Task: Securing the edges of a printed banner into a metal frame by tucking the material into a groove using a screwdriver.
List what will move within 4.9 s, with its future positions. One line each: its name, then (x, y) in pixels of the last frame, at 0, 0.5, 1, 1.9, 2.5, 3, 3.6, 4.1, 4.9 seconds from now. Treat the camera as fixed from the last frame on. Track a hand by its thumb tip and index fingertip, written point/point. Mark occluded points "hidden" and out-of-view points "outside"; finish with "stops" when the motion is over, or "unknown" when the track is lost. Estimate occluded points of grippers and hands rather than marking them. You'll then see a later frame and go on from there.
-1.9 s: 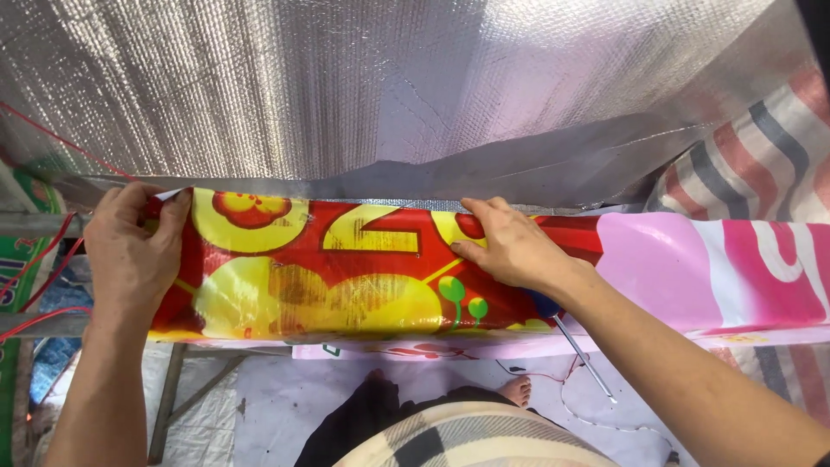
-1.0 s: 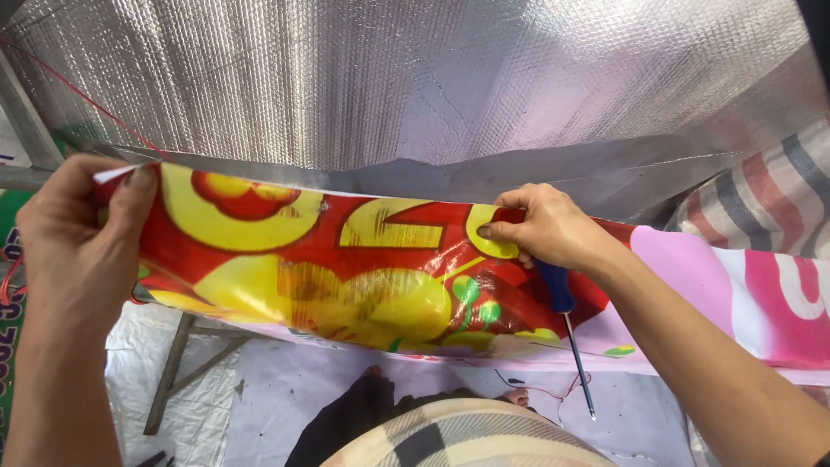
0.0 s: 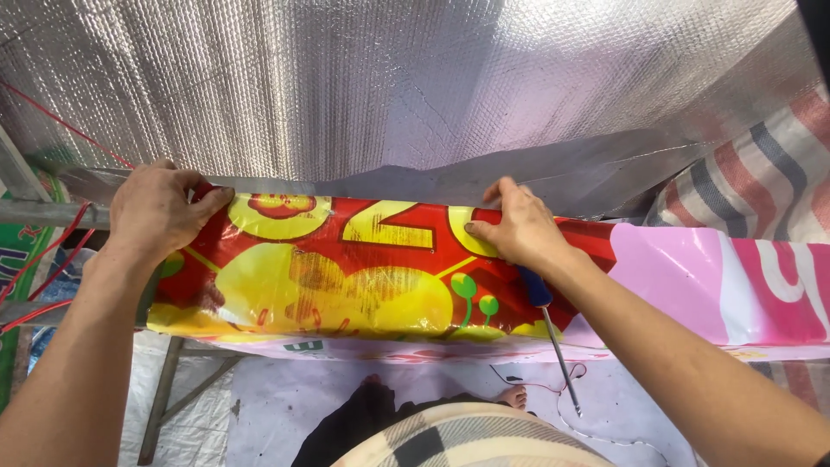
red, yellow and pink printed banner: (499, 283) (512, 273) (512, 274) (514, 274) (523, 279) (527, 280) (514, 312) (526, 286) (507, 295)
blue-handled screwdriver: (547, 319) hidden hidden hidden hidden hidden (609, 363) (802, 371) (754, 365)
left hand: (228, 192)/(206, 194) (228, 185)/(192, 196) (172, 229)/(153, 229) (237, 207)/(194, 192) (203, 196)/(190, 203) (222, 192)/(202, 200) (211, 198)/(195, 208) (217, 188)/(204, 199) (211, 197)/(198, 204)
right hand: (472, 227)/(492, 200) (393, 295)/(405, 221) (392, 295)/(407, 220) (392, 286)/(407, 218) (396, 291)/(408, 221) (405, 300)/(412, 228) (466, 261)/(468, 208) (746, 266)/(731, 246) (717, 279)/(712, 269)

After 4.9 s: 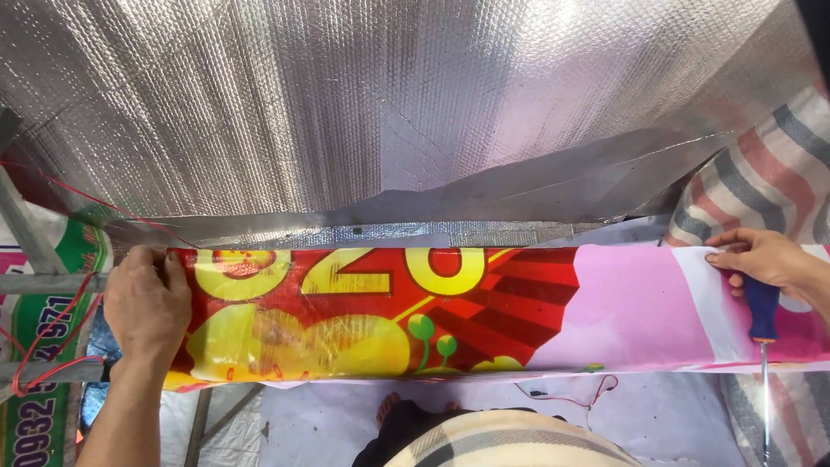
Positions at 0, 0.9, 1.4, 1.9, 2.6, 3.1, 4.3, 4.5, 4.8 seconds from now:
red, yellow and pink printed banner: (473, 311) (470, 317) (466, 316) (469, 315) (457, 312) (444, 314) (399, 328) (396, 335) (405, 325)
blue-handled screwdriver: (764, 353) (796, 377) (804, 329) (777, 340) (586, 354) (574, 425) hidden hidden hidden
left hand: (172, 259)/(161, 268) (166, 265)/(158, 272) (164, 264)/(154, 267) (164, 266)/(154, 270) (131, 271)/(120, 283) (164, 252)/(167, 252) (195, 261)/(188, 261) (201, 265)/(194, 265) (204, 266)/(201, 267)
right hand: (714, 262)/(710, 250) (714, 260)/(745, 261) (740, 258)/(738, 227) (712, 253)/(709, 246) (475, 299)/(491, 241) (491, 312)/(520, 254) (207, 348)/(261, 282) (178, 351)/(221, 284) (169, 356)/(210, 291)

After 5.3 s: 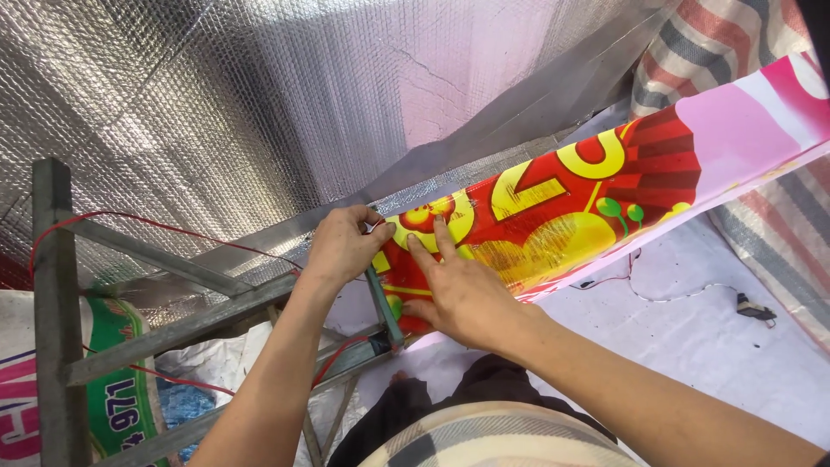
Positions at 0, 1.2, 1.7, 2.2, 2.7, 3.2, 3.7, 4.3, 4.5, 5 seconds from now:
red, yellow and pink printed banner: (638, 184) (591, 186) (582, 185) (593, 180) (585, 178) (574, 172) (585, 181) (597, 184) (600, 185) (602, 191)
left hand: (384, 229)/(380, 231) (391, 269)/(392, 266) (395, 269)/(391, 261) (388, 239)/(357, 231) (384, 233)/(367, 226) (462, 273)/(459, 273) (392, 213)/(386, 206) (428, 208)/(419, 203) (434, 214)/(424, 204) (430, 229)/(429, 222)
right hand: (412, 302)/(413, 242) (418, 298)/(416, 243) (416, 301)/(411, 240) (410, 301)/(406, 233) (467, 280)/(456, 227) (480, 288)/(475, 268) (464, 288)/(457, 236) (466, 285)/(459, 233) (466, 281)/(458, 225) (466, 292)/(454, 225)

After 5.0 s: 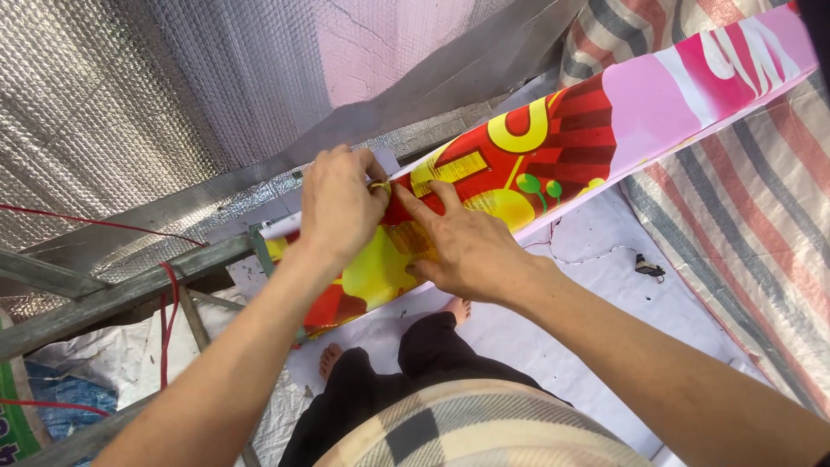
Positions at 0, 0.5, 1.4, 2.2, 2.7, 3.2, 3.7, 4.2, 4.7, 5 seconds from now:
blue-handled screwdriver: hidden hidden hidden (511, 301) (489, 281) (487, 290) (494, 289) stops
left hand: (378, 194)/(377, 187) (384, 220)/(381, 218) (359, 176)/(373, 167) (320, 148)/(359, 155) (323, 146)/(349, 146) (338, 161)/(350, 145) (393, 206)/(395, 164) (394, 194)/(379, 181) (383, 194)/(383, 184) (385, 231)/(395, 201)
right hand: (417, 266)/(405, 191) (433, 266)/(408, 209) (415, 273)/(400, 201) (381, 198)/(373, 185) (378, 190)/(383, 183) (421, 193)/(425, 185) (418, 186)/(420, 180) (417, 192)/(418, 182) (412, 195)/(413, 188) (411, 200)/(415, 189)

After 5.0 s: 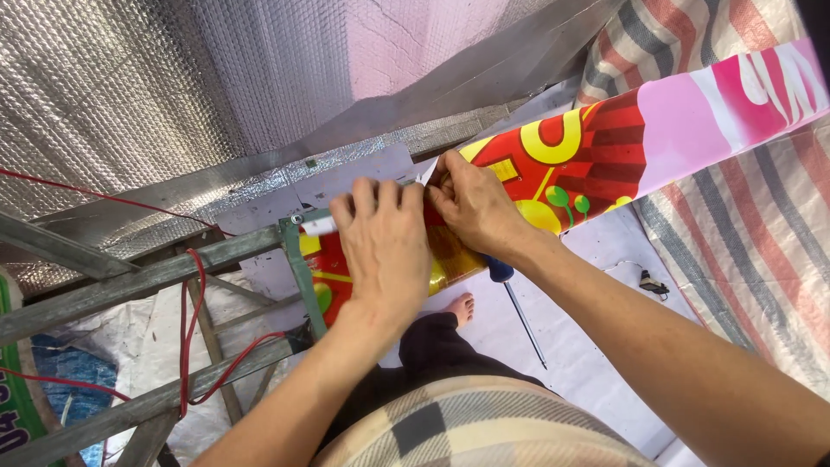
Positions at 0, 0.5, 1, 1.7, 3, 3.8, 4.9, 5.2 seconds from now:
red, yellow and pink printed banner: (591, 171) (593, 172) (597, 179) (611, 186) (621, 193) (621, 192) (625, 195) (628, 195)
blue-handled screwdriver: (508, 291) (508, 289) (509, 288) (511, 286) (534, 300) (516, 289) hidden hidden
left hand: (403, 221)/(417, 193) (408, 200)/(398, 164) (409, 193)/(411, 180) (416, 190)/(410, 173) (436, 210)/(429, 190) (427, 216)/(426, 152) (436, 222)/(419, 152) (435, 220)/(420, 154)

